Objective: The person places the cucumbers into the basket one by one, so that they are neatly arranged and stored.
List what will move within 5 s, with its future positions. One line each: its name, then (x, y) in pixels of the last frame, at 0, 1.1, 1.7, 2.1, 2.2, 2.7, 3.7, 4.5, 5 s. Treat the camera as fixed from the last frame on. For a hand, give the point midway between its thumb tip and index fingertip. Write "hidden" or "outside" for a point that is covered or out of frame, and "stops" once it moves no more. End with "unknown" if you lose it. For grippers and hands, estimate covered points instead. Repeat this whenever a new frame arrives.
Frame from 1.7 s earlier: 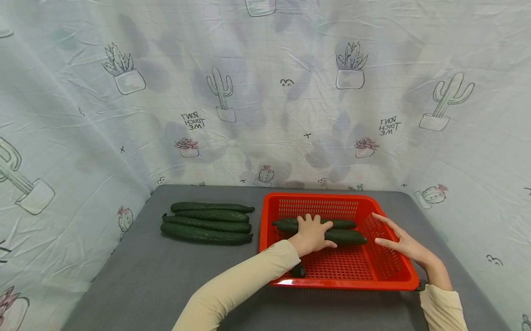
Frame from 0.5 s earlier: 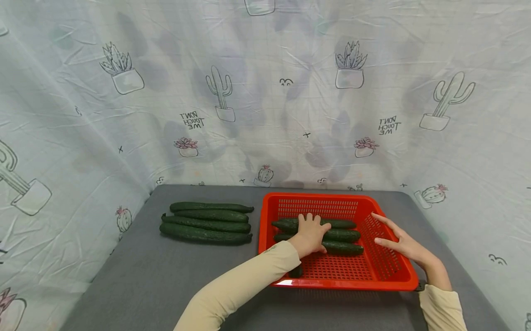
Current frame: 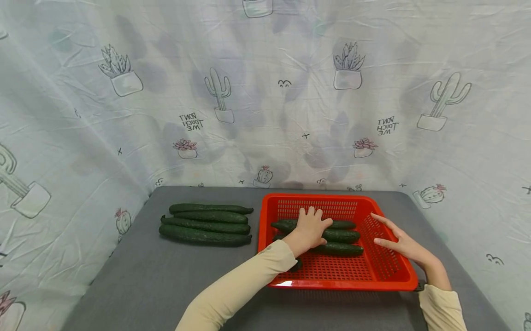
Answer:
left hand: (328, 236) (311, 219) (287, 216) (265, 218) (259, 220) (230, 225) (202, 240) (203, 241) (204, 231)

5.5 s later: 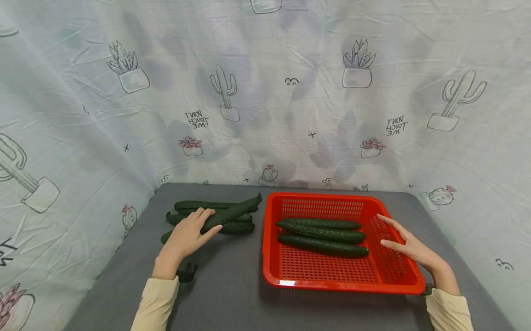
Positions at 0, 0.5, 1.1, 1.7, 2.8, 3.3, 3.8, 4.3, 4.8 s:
dark green cucumber: (212, 220) (228, 223) (250, 227) (283, 227) (319, 231) (323, 234) (327, 244) (326, 246) (325, 258)
left hand: (214, 222) (232, 226) (254, 229) (283, 231) (329, 233) (334, 235) (335, 245) (331, 251) (328, 256)

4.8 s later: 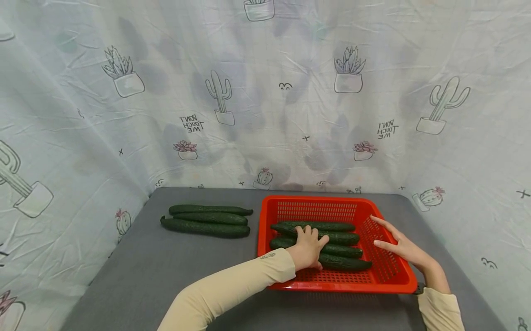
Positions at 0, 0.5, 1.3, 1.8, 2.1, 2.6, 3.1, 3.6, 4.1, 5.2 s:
left hand: (323, 257) (321, 254) (315, 235) (300, 226) (284, 223) (257, 221) (232, 223) (215, 229) stops

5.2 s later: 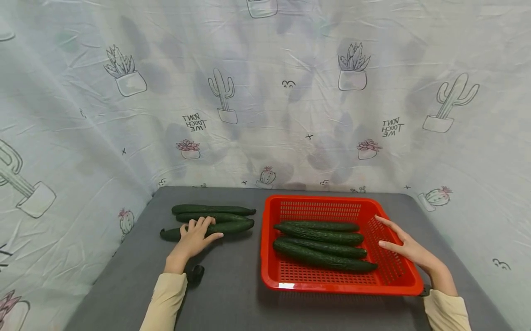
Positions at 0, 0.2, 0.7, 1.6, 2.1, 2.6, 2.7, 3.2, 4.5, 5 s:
dark green cucumber: (207, 230) (208, 228) (208, 221) (219, 219) (242, 230) (272, 242) (279, 243) (305, 252) (331, 259) (328, 259)
left hand: (215, 231) (216, 227) (218, 221) (234, 219) (258, 230) (289, 244) (294, 246) (322, 254) (352, 260) (348, 258)

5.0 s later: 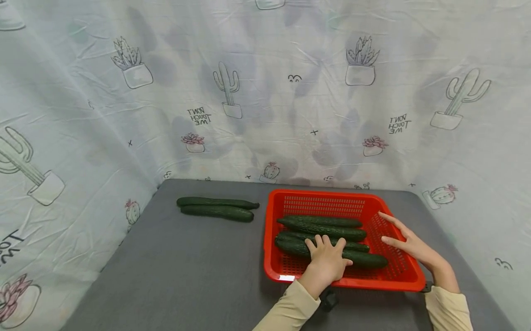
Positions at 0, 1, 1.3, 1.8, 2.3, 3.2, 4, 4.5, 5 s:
dark green cucumber: (331, 255) (330, 267) stops
left hand: (351, 254) (343, 257) (340, 253) (332, 255) (308, 255) (255, 215) (231, 212) stops

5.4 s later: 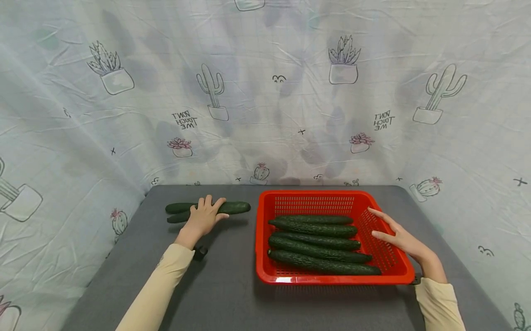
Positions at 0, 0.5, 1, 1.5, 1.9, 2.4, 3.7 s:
dark green cucumber: (208, 211) (215, 201) (231, 196) (254, 194) (271, 195) (290, 197) (311, 217)
left hand: (223, 209) (231, 200) (249, 195) (272, 192) (291, 194) (310, 196) (330, 215)

